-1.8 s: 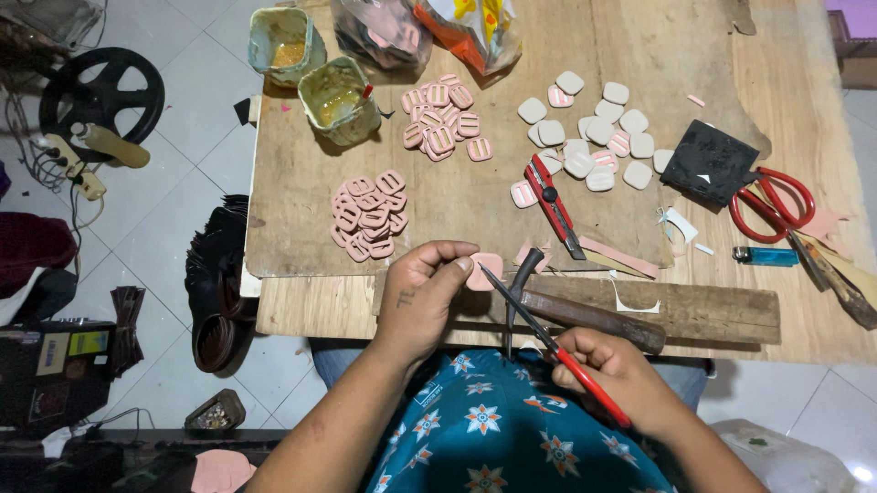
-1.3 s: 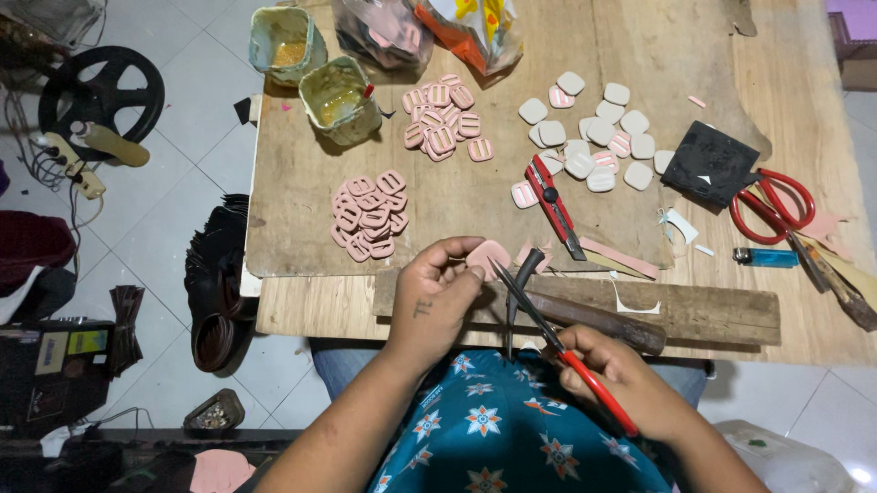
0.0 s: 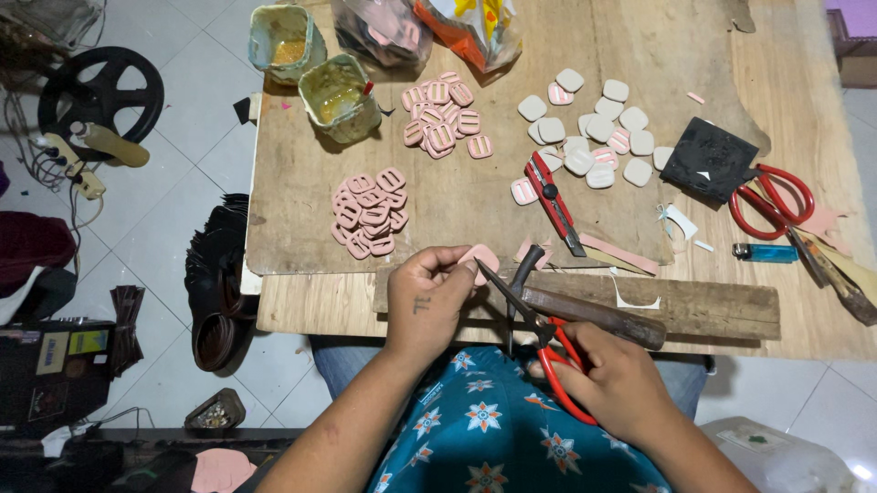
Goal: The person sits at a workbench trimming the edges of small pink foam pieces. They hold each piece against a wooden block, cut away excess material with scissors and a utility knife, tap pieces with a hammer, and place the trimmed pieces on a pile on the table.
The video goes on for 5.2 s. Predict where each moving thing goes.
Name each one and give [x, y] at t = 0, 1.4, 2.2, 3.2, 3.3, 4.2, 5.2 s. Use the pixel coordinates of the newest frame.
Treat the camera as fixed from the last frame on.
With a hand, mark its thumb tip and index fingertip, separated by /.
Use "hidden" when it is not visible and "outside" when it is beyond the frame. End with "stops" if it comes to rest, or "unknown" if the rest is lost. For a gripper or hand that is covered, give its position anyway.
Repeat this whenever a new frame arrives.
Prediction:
red-handled scissors: [543, 333] [542, 337] [555, 345] [553, 338] [554, 338] [561, 343] [559, 344]
right hand: [548, 367]/[563, 337] [547, 374]/[559, 355] [557, 380]/[553, 354] [554, 359]/[545, 356] [552, 359]/[550, 360] [562, 365]/[561, 366] [564, 363]/[548, 363]

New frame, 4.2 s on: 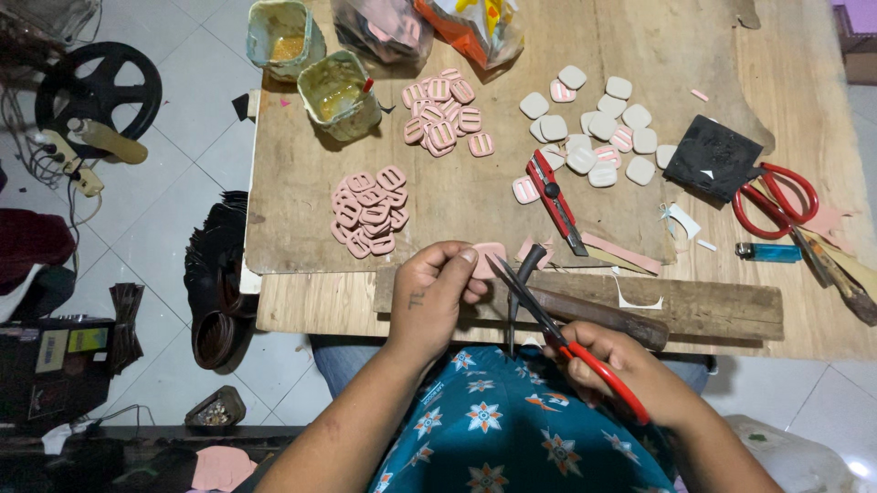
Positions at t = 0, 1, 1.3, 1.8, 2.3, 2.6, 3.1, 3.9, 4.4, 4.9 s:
red-handled scissors: [562, 342] [561, 343] [554, 343] [562, 343] [562, 343] [559, 345] [551, 339] [630, 258] [636, 253] [643, 255]
wooden-handled hammer: [578, 311] [578, 311] [578, 311] [578, 311] [578, 311] [578, 311] [578, 311] [578, 311] [578, 311] [558, 304]
pink foam buckle piece: [488, 260] [486, 268] [482, 267] [480, 253] [488, 257] [485, 265] [484, 264] [470, 262] [471, 267] [478, 262]
left hand: [467, 254]/[481, 259] [466, 255]/[481, 267] [464, 255]/[477, 266] [472, 262]/[469, 244] [466, 253]/[474, 255] [466, 252]/[479, 265] [466, 254]/[479, 269] [466, 265]/[468, 257] [461, 271]/[459, 261] [462, 266]/[464, 255]
right hand: [563, 364]/[562, 366] [565, 363]/[549, 363] [554, 368]/[554, 366] [561, 374]/[554, 356] [560, 368]/[553, 357] [555, 373]/[551, 356] [548, 371]/[559, 360] [630, 289]/[662, 276] [640, 273]/[658, 268] [554, 325]/[571, 297]

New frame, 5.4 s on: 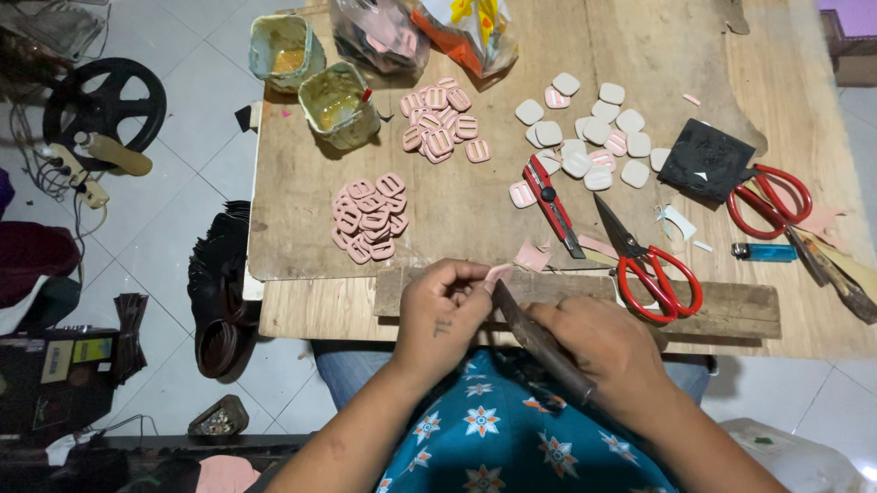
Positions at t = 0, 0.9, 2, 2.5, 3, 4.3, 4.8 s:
wooden-handled hammer: [551, 353] [583, 358] [561, 362] [582, 372] [582, 313] [562, 318] [573, 312]
pink foam buckle piece: [497, 275] [503, 291] [514, 293] [527, 320] [499, 291] [500, 296] [504, 300]
left hand: [489, 286]/[493, 277] [495, 297]/[498, 289] [503, 302]/[504, 291] [509, 316]/[514, 314] [498, 321]/[502, 309] [499, 322]/[492, 281] [498, 319]/[506, 278]
right hand: [541, 348]/[530, 316] [552, 348]/[565, 327] [544, 363]/[539, 331] [529, 363]/[547, 344] [579, 321]/[590, 297] [542, 331]/[540, 321] [559, 329]/[556, 303]

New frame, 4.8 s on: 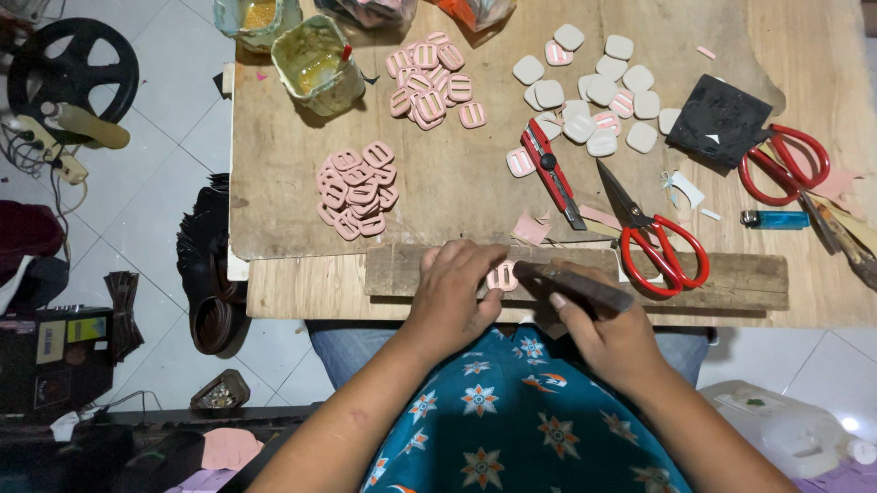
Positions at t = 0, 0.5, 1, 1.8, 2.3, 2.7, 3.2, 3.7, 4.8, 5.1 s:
wooden-handled hammer: [573, 286] [553, 290] [560, 275] [599, 309] [567, 342] [571, 338] [566, 338] [571, 329] [553, 338] [554, 343]
pink foam buckle piece: [502, 275] [501, 277] [503, 276] [498, 254] [513, 273] [507, 265] [519, 284] [507, 278] [508, 287] [503, 277]
left hand: [495, 294]/[503, 252] [497, 296]/[497, 246] [497, 296]/[495, 245] [489, 263]/[496, 236] [508, 277]/[522, 258] [494, 270]/[507, 248] [502, 287]/[523, 277] [500, 284]/[510, 272] [498, 293]/[515, 284] [491, 280]/[503, 258]
right hand: [558, 303]/[555, 276] [544, 311]/[539, 271] [553, 298]/[551, 258] [573, 327]/[569, 289] [548, 337]/[535, 286] [555, 338]/[543, 283] [545, 340]/[531, 298] [535, 334]/[538, 296] [535, 339]/[526, 295] [536, 344]/[535, 316]

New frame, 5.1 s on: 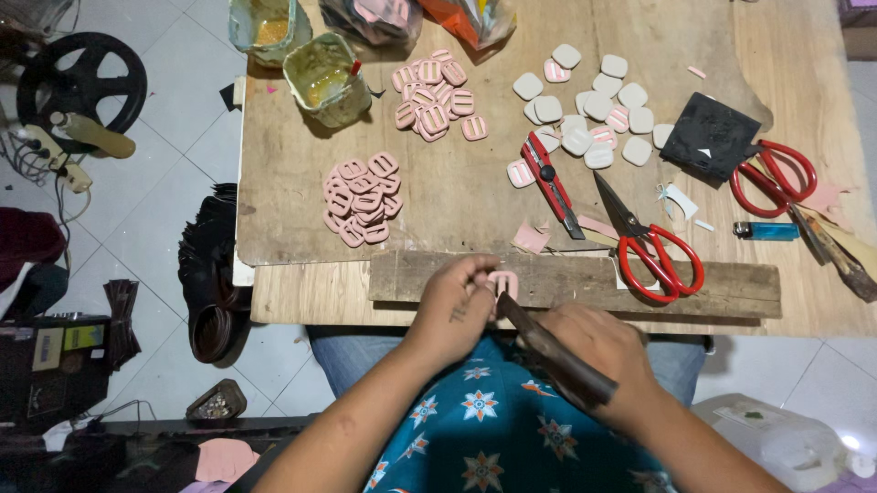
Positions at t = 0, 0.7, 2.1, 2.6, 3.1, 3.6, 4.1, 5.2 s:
wooden-handled hammer: [554, 349] [548, 284] [544, 292] [541, 291] [532, 275] [549, 296] [552, 291] [565, 296]
pink foam buckle piece: [503, 285] [496, 278] [498, 280] [497, 276] [489, 280] [499, 266] [356, 170] hidden
left hand: [491, 288]/[503, 266] [492, 301]/[493, 287] [494, 303]/[488, 295] [494, 302]/[487, 295] [494, 302]/[487, 293] [490, 284]/[486, 272] [352, 179]/[356, 166] [450, 223]/[451, 202]
right hand: [536, 350]/[535, 322] [538, 303]/[536, 273] [539, 315]/[531, 275] [531, 314]/[521, 276] [518, 293]/[512, 268] [554, 302]/[548, 258] [550, 298]/[553, 254] [534, 302]/[521, 262]

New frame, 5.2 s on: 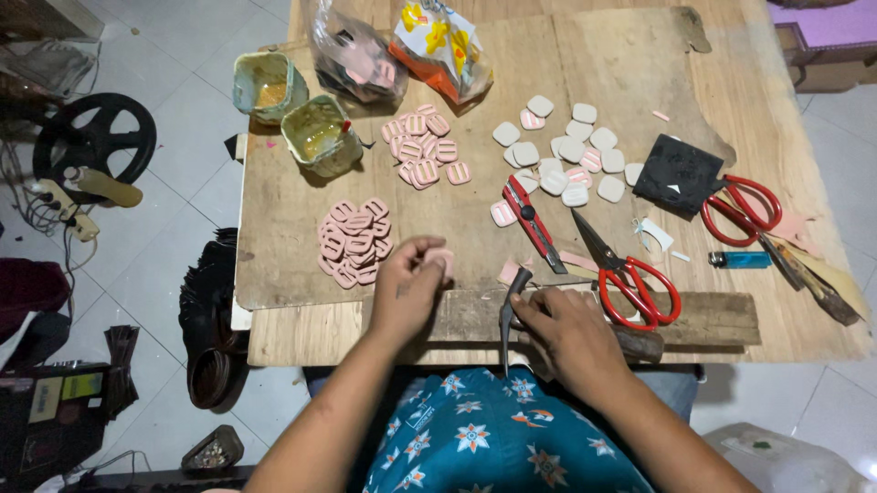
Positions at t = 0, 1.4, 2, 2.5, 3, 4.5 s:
red-handled scissors: [617, 267] [564, 360] [553, 359] [549, 363] [545, 363] [539, 365]
pink foam buckle piece: [438, 263] [470, 281] [475, 283] [476, 288] [472, 292] [470, 297]
left hand: [440, 261]/[442, 241] [461, 281]/[458, 267] [463, 286]/[471, 272] [458, 287]/[471, 271] [457, 291]/[468, 278] [452, 279]/[465, 296]
right hand: [525, 336]/[510, 297] [570, 396]/[560, 363] [567, 385]/[544, 374] [555, 384]/[540, 378] [551, 390]/[554, 391] [551, 398]/[545, 380]

